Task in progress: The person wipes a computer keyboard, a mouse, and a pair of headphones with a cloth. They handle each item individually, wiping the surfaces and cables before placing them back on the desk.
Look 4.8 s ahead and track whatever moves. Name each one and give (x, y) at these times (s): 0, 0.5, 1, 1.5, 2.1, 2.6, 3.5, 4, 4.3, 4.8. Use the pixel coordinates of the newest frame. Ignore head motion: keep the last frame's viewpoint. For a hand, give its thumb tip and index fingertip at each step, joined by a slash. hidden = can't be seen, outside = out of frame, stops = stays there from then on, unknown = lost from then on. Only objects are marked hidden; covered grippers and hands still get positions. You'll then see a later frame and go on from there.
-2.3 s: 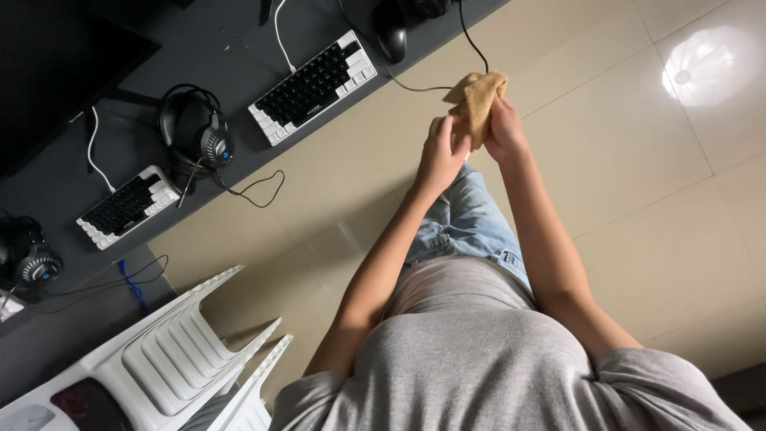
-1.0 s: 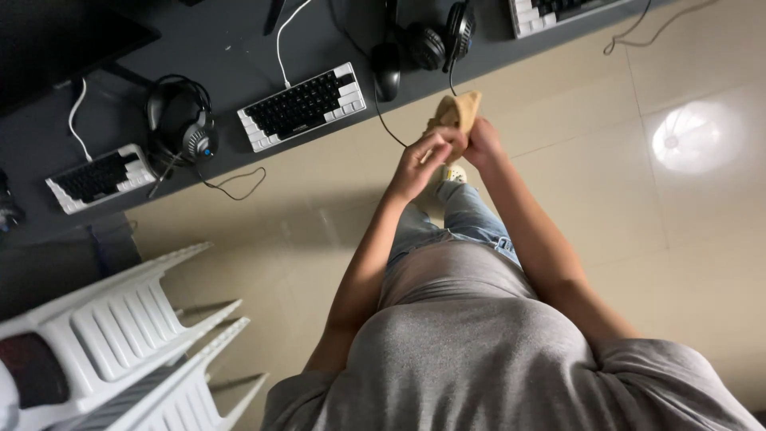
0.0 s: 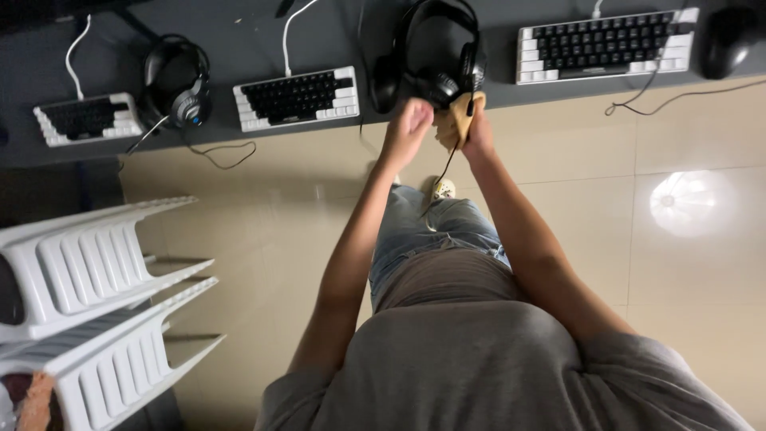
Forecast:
tan cleaning cloth: (460, 117) (464, 139) (478, 113) (446, 127) (489, 149) (441, 81) (462, 83) (455, 102) (466, 90) (518, 91)
black headset with microphone: (438, 57) (468, 52) (425, 11) (412, 29) (380, 34) (380, 62) (386, 71) (362, 62) (354, 156) hidden
left hand: (432, 115)/(429, 111) (471, 83)/(457, 80) (455, 61)/(451, 32) (433, 42)/(423, 18) (388, 45)/(385, 8) (407, 61)/(445, 56) (444, 76)/(460, 81) (424, 64)/(440, 59) (450, 93)/(460, 108) (467, 164)/(458, 147)
right hand: (483, 96)/(455, 98) (478, 125)/(465, 122) (495, 116)/(492, 92) (454, 109)/(455, 112) (483, 163)/(497, 150) (420, 143)/(417, 116) (474, 95)/(473, 49) (435, 151)/(433, 112) (473, 117)/(457, 71) (532, 32)/(498, 64)

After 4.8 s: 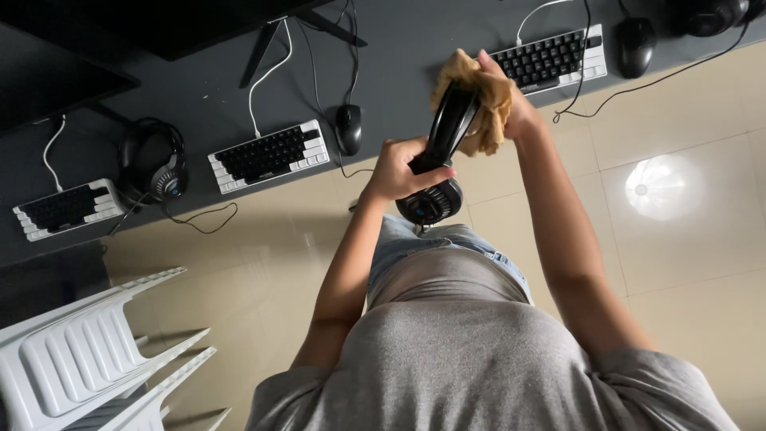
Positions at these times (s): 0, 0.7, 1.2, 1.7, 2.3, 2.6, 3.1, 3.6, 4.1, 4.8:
tan cleaning cloth: (481, 101) (489, 126) (488, 93) (425, 140) (468, 76) (442, 140) (441, 169) (408, 112) (412, 159) (428, 156)
black headset with microphone: (440, 153) (435, 101) (407, 94) (384, 97) (403, 101) (415, 108) (453, 103) (436, 82) (418, 74) (449, 101)
left hand: (452, 170)/(440, 158) (389, 110)/(401, 101) (459, 122)/(455, 97) (371, 98)/(393, 70) (419, 116)/(418, 108) (412, 110)/(400, 104) (425, 136)/(413, 117) (393, 115)/(370, 79) (365, 95)/(346, 59) (395, 120)/(386, 85)
right hand: (481, 49)/(458, 81) (494, 102)/(465, 99) (486, 80)/(477, 69) (407, 177)/(408, 133) (469, 89)/(472, 62) (464, 93)/(412, 112) (411, 118)/(396, 111) (404, 109)/(398, 106) (422, 181)/(411, 155) (415, 156)/(416, 153)

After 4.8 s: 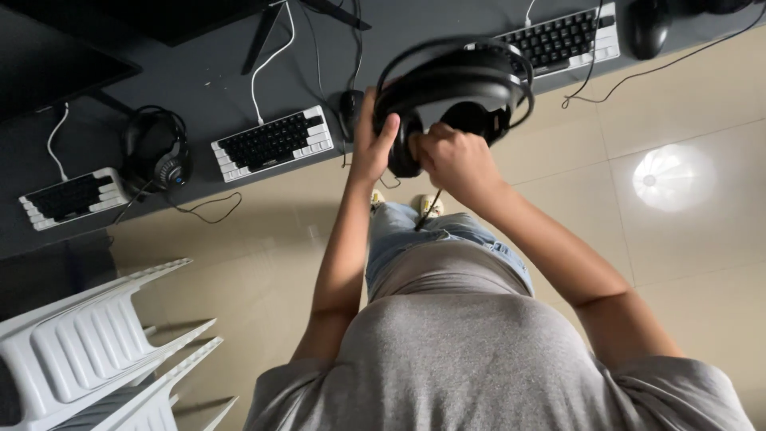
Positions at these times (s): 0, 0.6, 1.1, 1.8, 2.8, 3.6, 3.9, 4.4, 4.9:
tan cleaning cloth: (430, 157) (445, 154) (422, 115) (490, 97) (416, 142) (401, 148) (415, 144) (426, 122) (507, 104)
black headset with microphone: (452, 102) (417, 88) (422, 80) (423, 102) (433, 61) (432, 78) (447, 83) (452, 74) (424, 94)
left hand: (397, 120)/(389, 84) (370, 103)/(371, 77) (390, 112)/(388, 93) (383, 115)/(401, 112) (384, 108)/(376, 89) (383, 117)/(360, 88) (381, 104)/(372, 72) (400, 105)/(386, 79) (399, 110)/(389, 107)
right hand: (417, 157)/(418, 154) (427, 147)/(420, 136) (400, 163)/(416, 111) (512, 86)/(489, 77) (401, 123)/(396, 77) (401, 128)/(389, 105) (431, 155)/(426, 139) (433, 119)/(418, 102) (529, 112)/(526, 89)

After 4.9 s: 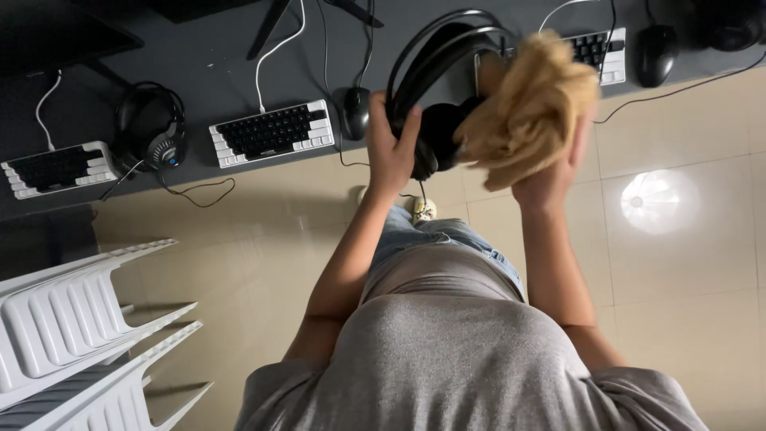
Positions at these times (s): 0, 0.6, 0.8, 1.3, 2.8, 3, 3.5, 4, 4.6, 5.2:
tan cleaning cloth: (527, 110) (458, 96) (446, 101) (465, 96) (520, 114) (499, 127) (465, 102) (454, 72) (391, 69) (386, 134)
black headset with microphone: (443, 93) (460, 112) (460, 109) (457, 124) (429, 115) (427, 117) (408, 83) (407, 56) (404, 61) (468, 110)
left hand: (416, 107)/(405, 103) (441, 133)/(422, 120) (438, 131)/(423, 109) (447, 144)/(436, 121) (402, 119)/(391, 114) (397, 114)/(389, 114) (380, 93)/(374, 91) (401, 105)/(402, 101) (381, 99)/(386, 101) (382, 119)/(371, 109)
right hand: (549, 119)/(547, 96) (464, 129)/(454, 113) (445, 152)/(435, 126) (460, 117)/(466, 79) (568, 110)/(534, 85) (548, 116)/(492, 91) (450, 89)/(444, 88) (417, 96)/(432, 96) (390, 96)/(400, 81) (403, 146)/(402, 132)

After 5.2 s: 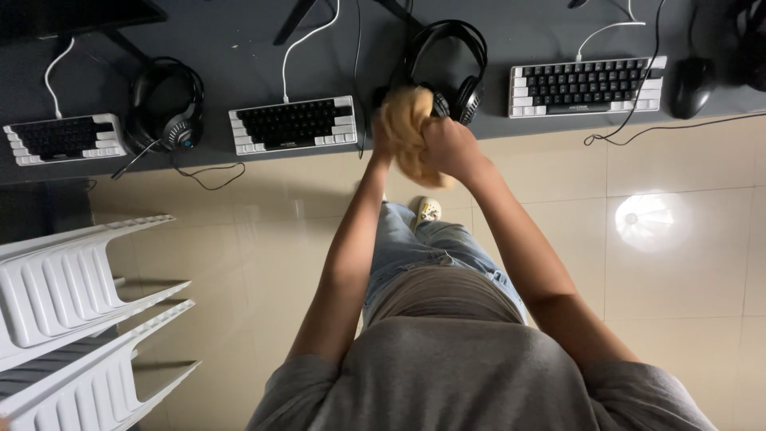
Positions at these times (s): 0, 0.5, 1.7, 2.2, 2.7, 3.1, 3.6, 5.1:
tan cleaning cloth: (410, 134) (411, 154) (417, 178) (438, 184) (413, 156) (435, 151) (418, 138) (389, 22)
black wired mouse: (379, 103) (387, 110) (392, 239) (418, 301) (393, 266) (414, 326) outside (252, 51)
left hand: (405, 112)/(395, 100) (397, 124)/(373, 92) (384, 155)/(380, 136) (402, 151)/(405, 123) (374, 136)/(411, 126) (423, 180)/(425, 162) (395, 219)/(403, 188) (347, 108)/(362, 113)
right hand: (426, 149)/(427, 135) (432, 158)/(429, 140) (404, 172)/(417, 148) (434, 177)/(441, 167) (397, 186)/(413, 148) (431, 139)/(445, 120) (420, 111)/(426, 107) outside

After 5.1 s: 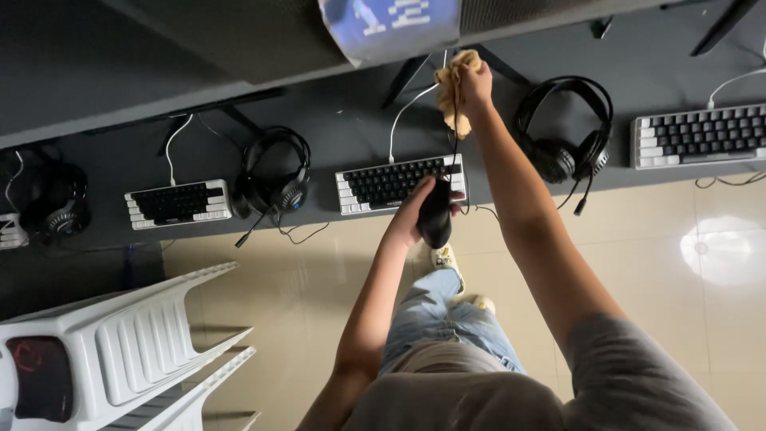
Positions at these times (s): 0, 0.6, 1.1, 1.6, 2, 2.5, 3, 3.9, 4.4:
tan cleaning cloth: (455, 89) (472, 186) (508, 243) (513, 263) (513, 274) (492, 266) (462, 299) (366, 405) (295, 370)
black wired mouse: (436, 213) (446, 259) (508, 262) (525, 262) (524, 257) (571, 352) stops
left hand: (432, 180)/(446, 182) (438, 195)/(445, 192) (471, 181)/(473, 182) (486, 201)/(458, 177) (484, 194)/(457, 173) (480, 223)/(472, 208) (446, 309)/(439, 304) (325, 418)/(325, 412) (223, 388)/(227, 383)
right hand: (458, 65)/(459, 58) (466, 198)/(482, 179) (506, 250)/(515, 233) (507, 271)/(514, 252) (509, 274)/(510, 257) (494, 262)/(486, 254) (466, 283)/(459, 282) (392, 375)/(383, 369) (318, 341)/(310, 348)

